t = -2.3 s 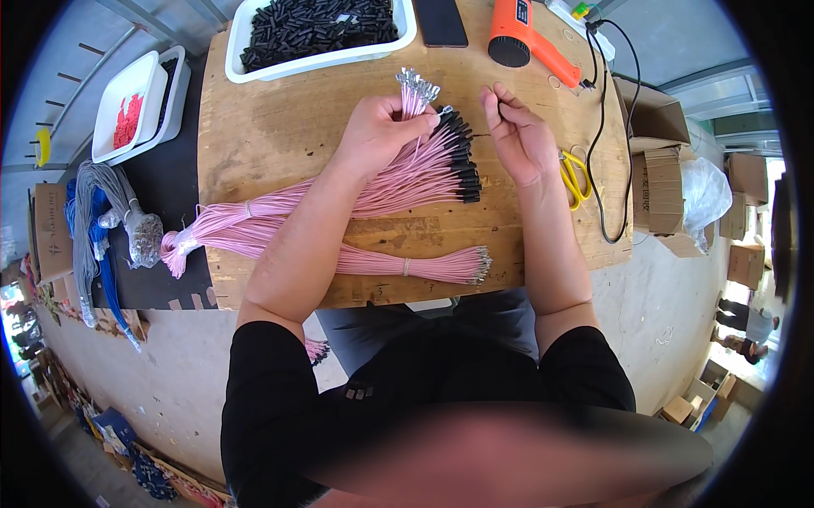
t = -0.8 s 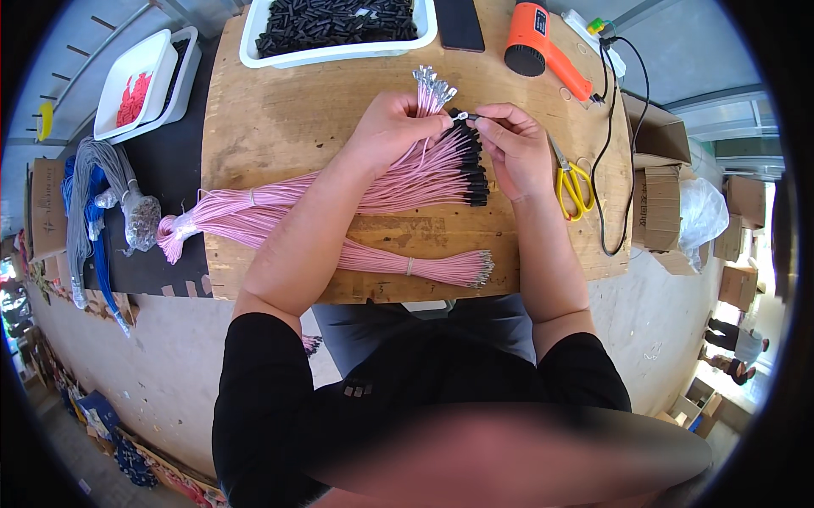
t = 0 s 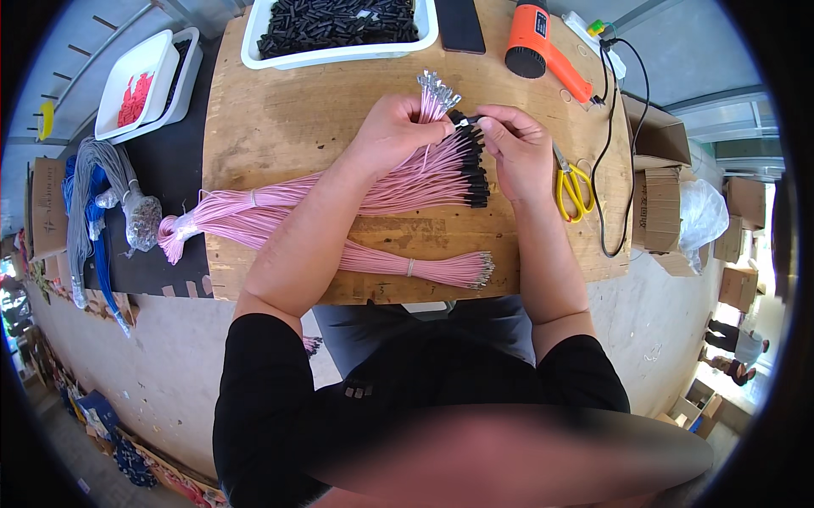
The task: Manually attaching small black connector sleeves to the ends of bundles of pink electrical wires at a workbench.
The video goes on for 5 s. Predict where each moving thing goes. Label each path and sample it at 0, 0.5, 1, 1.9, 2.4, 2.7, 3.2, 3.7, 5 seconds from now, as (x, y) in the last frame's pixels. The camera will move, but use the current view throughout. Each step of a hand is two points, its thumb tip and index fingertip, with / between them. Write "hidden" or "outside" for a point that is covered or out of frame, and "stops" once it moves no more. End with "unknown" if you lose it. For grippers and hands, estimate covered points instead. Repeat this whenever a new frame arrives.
black connector sleeve: hidden hidden hidden hidden hidden hidden (496, 106) (479, 115) (478, 119)
right hand: (484, 121)/(480, 110) (485, 119)/(483, 109) (499, 113)/(482, 117) (482, 120)/(478, 111) (496, 122)/(493, 119) (519, 111)/(515, 98) (504, 111)/(497, 100) (490, 120)/(485, 107) (494, 116)/(489, 111)

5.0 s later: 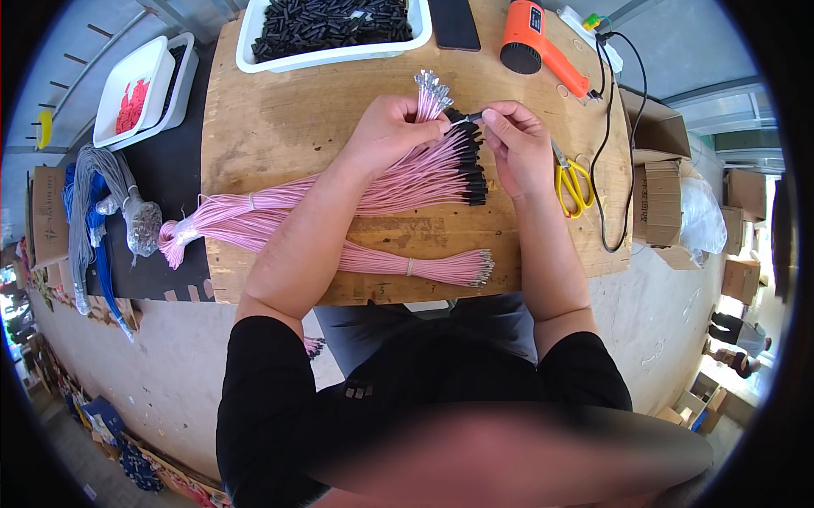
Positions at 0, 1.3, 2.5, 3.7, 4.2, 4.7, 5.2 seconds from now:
right hand: (491, 113)/(485, 108) (488, 114)/(477, 116) (460, 120)/(463, 119) (480, 119)/(474, 105) (479, 117)/(475, 105) (479, 117)/(475, 108) (492, 107)/(477, 110)

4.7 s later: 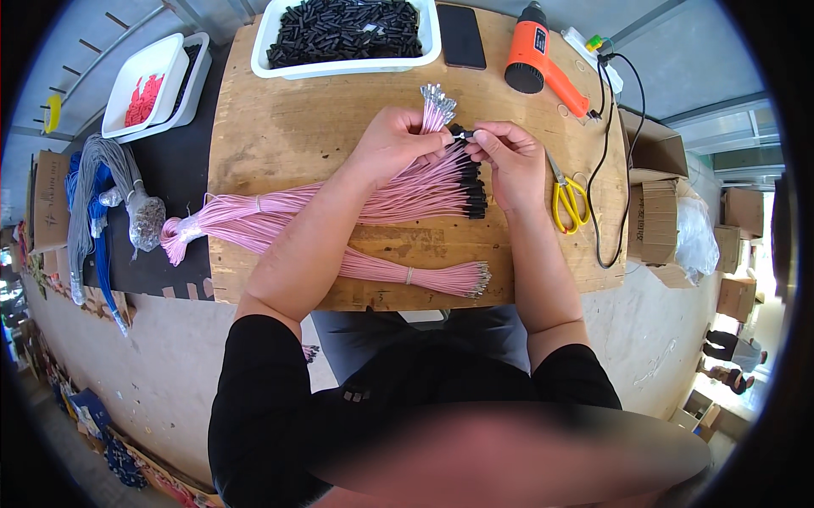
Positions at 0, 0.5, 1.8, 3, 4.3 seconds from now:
bundle of pink wires with black sleeves: (383, 201) (382, 200) (384, 200) (398, 198) (406, 199)
right hand: (481, 134)/(478, 125) (494, 124)/(480, 127) (482, 133)/(469, 135) (351, 54)/(329, 32) outside

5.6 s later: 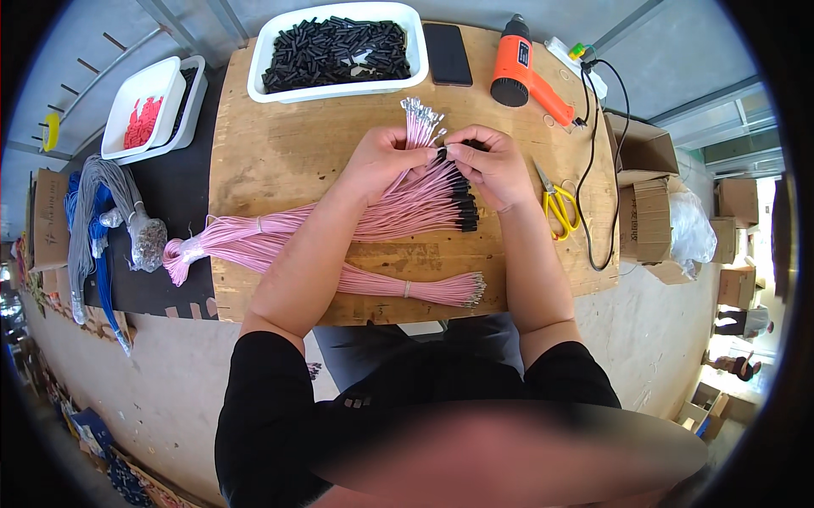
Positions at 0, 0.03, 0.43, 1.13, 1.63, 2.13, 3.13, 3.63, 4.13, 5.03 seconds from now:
handful of black connector sleeves: (474, 145) (474, 146) (485, 159) (487, 148) (488, 149) (489, 150) (480, 167) (496, 155) (478, 147) (492, 159)
black connector sleeve: hidden hidden (468, 136) (456, 142) (455, 144) (453, 148) (452, 150) hidden hidden hidden
right hand: (454, 148)/(450, 140) (454, 148)/(450, 140) (474, 139)/(462, 125) (464, 148)/(463, 136) (462, 148)/(463, 137) (461, 149)/(460, 138) (468, 140)/(459, 142) (486, 130)/(477, 129) (453, 143)/(451, 137) (485, 130)/(470, 125)

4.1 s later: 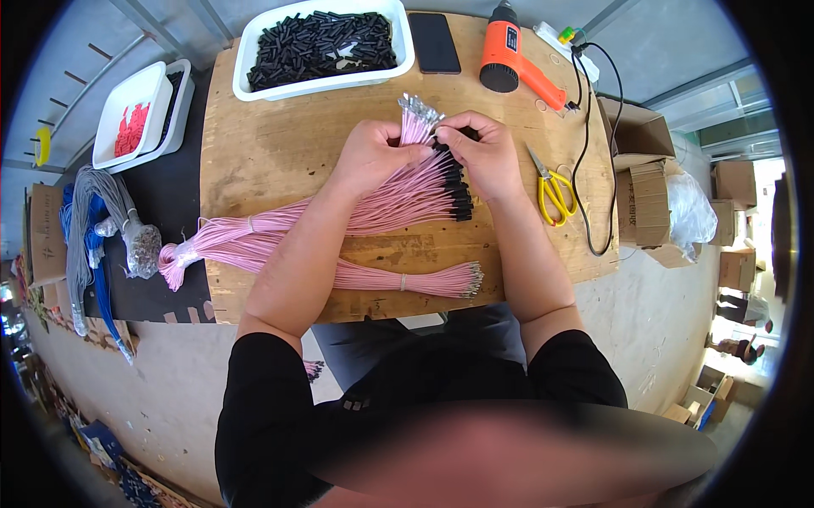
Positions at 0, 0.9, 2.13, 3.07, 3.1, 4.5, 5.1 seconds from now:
handful of black connector sleeves: (468, 133) (483, 145) (480, 131) (473, 149) (472, 149) (480, 131) (488, 136)
left hand: (423, 153)/(422, 145) (417, 137)/(418, 136) (419, 141)/(420, 140) (422, 144)/(421, 141) (423, 145)/(421, 142) (428, 142)/(427, 142) (424, 138)/(424, 140)
right hand: (442, 130)/(440, 124) (474, 116)/(459, 112) (454, 128)/(449, 120) (464, 120)/(451, 124) (463, 121)/(450, 125) (455, 130)/(451, 123) (465, 121)/(457, 112)

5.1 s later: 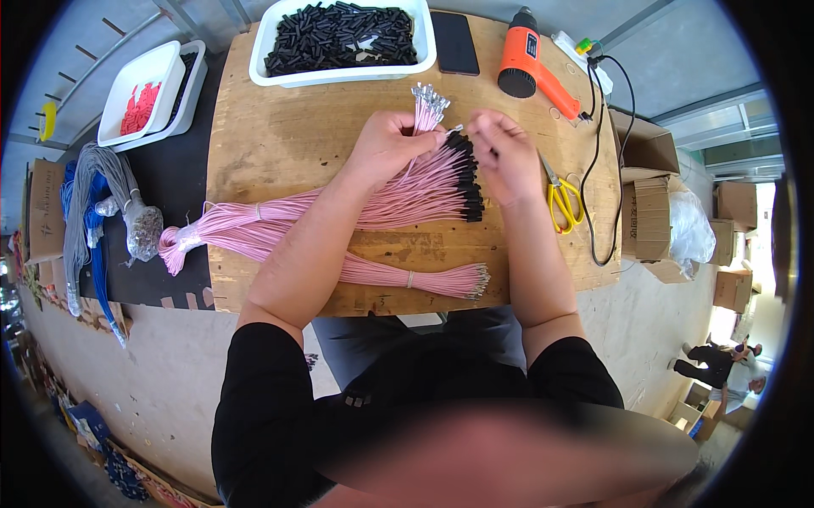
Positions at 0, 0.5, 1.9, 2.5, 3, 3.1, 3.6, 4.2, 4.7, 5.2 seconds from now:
handful of black connector sleeves: (504, 139) (509, 143) (499, 148) (497, 134) (498, 136) (497, 136) (500, 132) (490, 153) (490, 143) (490, 132)
black connector sleeve: hidden hidden (484, 116) (463, 126) (462, 131) (462, 131) (468, 126) (464, 132) (461, 132) hidden
left hand: (440, 137)/(441, 138) (437, 137)/(440, 133) (437, 134)/(438, 134) (437, 136)/(439, 134) (438, 138)/(439, 139) (438, 139)/(439, 139) (439, 141)/(439, 138) (438, 143)/(436, 143) (440, 141)/(442, 135) (449, 152)/(451, 149)
right hand: (482, 123)/(474, 113) (500, 121)/(496, 107) (490, 119)/(486, 110) (470, 132)/(469, 120) (473, 133)/(471, 124) (471, 133)/(470, 124) (482, 126)/(476, 118) (482, 124)/(469, 126) (492, 119)/(487, 114) (465, 129)/(463, 115)

